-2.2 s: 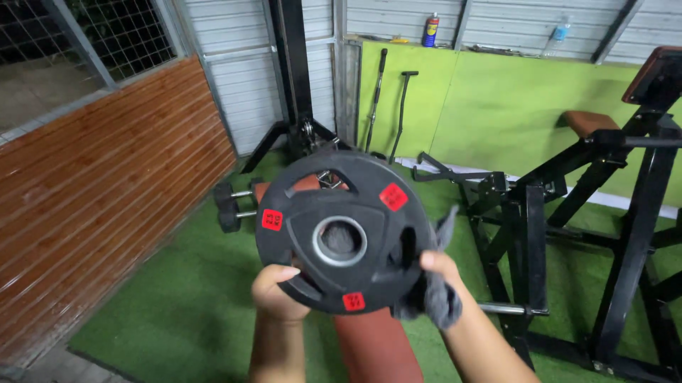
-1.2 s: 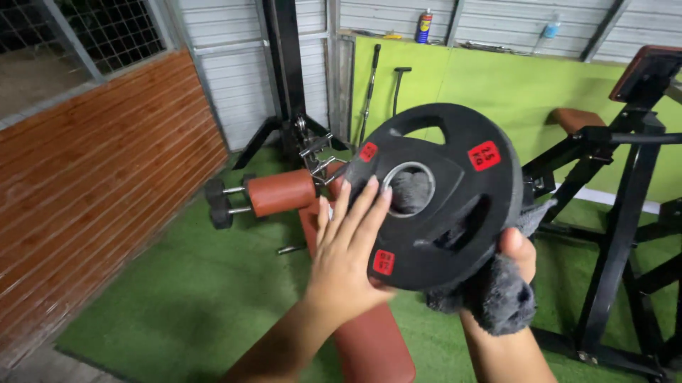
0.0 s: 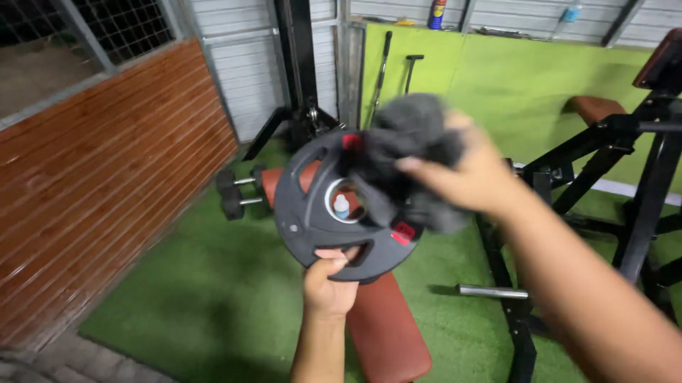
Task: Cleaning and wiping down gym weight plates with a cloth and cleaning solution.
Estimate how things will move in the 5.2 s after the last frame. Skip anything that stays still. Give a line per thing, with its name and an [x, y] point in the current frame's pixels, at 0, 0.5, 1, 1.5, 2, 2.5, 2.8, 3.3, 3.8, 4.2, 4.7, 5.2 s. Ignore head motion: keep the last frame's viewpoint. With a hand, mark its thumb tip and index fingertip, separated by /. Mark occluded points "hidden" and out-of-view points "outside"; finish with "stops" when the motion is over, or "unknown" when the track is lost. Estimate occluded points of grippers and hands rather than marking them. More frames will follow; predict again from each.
black weight plate with red labels: [347, 206] [321, 207] [333, 195] [355, 207] [374, 218] [355, 206] [368, 218] [408, 221] [376, 209] [374, 209] [341, 211] [340, 214]
gray cleaning cloth: [409, 160] [351, 205] [341, 221] [331, 191] [370, 162] [420, 260] [399, 295] [510, 223] [428, 223] [413, 230] [373, 233] [381, 248]
left hand: [337, 263]/[337, 227] [310, 249]/[316, 225] [318, 251]/[334, 223] [343, 251]/[334, 216] [348, 266]/[359, 221] [342, 257]/[347, 213] [370, 277]/[370, 239] [361, 254]/[377, 208] [348, 260]/[344, 210] [347, 259]/[347, 215] [324, 270]/[322, 210] [316, 270]/[323, 230]
right hand: [409, 170]/[409, 130] [350, 231]/[322, 212] [350, 277]/[305, 264] [285, 238]/[257, 201] [332, 166]/[331, 140] [428, 218]/[407, 215] [417, 237]/[387, 228] [489, 198]/[483, 171] [415, 250]/[405, 220] [388, 239]/[379, 215] [373, 253]/[356, 236] [342, 251]/[337, 231]

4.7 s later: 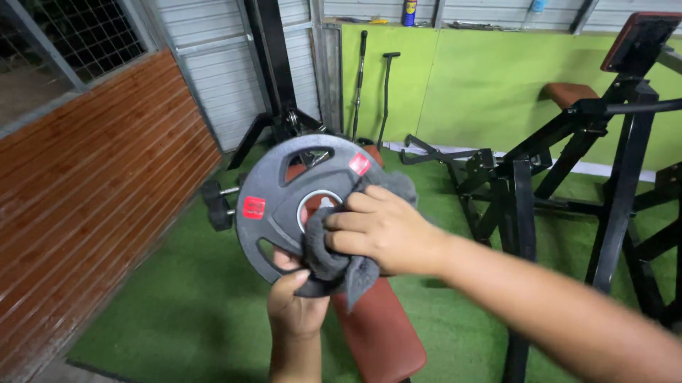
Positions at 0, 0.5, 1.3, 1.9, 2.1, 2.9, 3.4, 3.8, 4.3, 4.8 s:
black weight plate with red labels: [318, 215] [321, 217] [319, 219] [321, 222] [334, 224] [397, 239] [373, 214] [362, 208] [383, 217] [345, 219]
gray cleaning cloth: [350, 236] [359, 250] [363, 248] [394, 216] [413, 215] [490, 186] [424, 141] [379, 310] [488, 217] [380, 165]
left hand: [303, 277]/[299, 215] [300, 277]/[306, 235] [307, 272]/[300, 215] [306, 274]/[299, 216] [311, 274]/[313, 219] [332, 246]/[363, 236] [310, 234]/[334, 202] [309, 234]/[312, 203] [319, 236]/[316, 198] [287, 238]/[316, 212]
right hand: [352, 256]/[332, 240] [320, 257]/[312, 236] [374, 268]/[378, 232] [401, 221]/[412, 209] [411, 215]/[397, 209] [468, 220]/[457, 172] [480, 163]/[421, 150] [427, 271]/[390, 253] [456, 219]/[464, 183] [397, 214]/[382, 173]

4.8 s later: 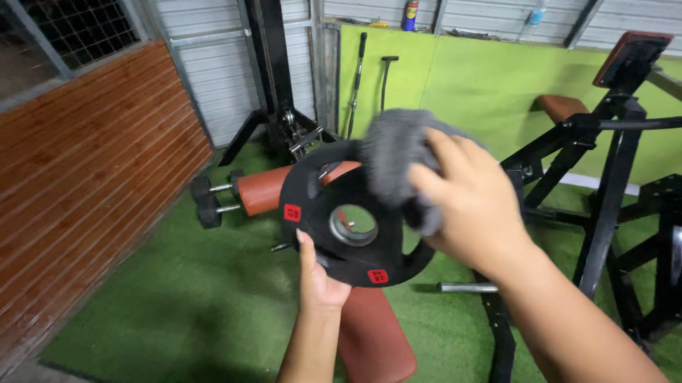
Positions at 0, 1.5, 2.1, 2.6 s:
black weight plate with red labels: [357, 216] [372, 204] [366, 209] [344, 204]
gray cleaning cloth: [403, 162] [428, 248] [415, 160] [438, 175]
left hand: [300, 233]/[327, 208] [315, 238]/[321, 208] [342, 262]/[354, 219] [326, 254]/[328, 211]
right hand: [417, 210]/[406, 169] [436, 213]/[427, 196] [423, 179]/[435, 123] [426, 195]/[435, 156]

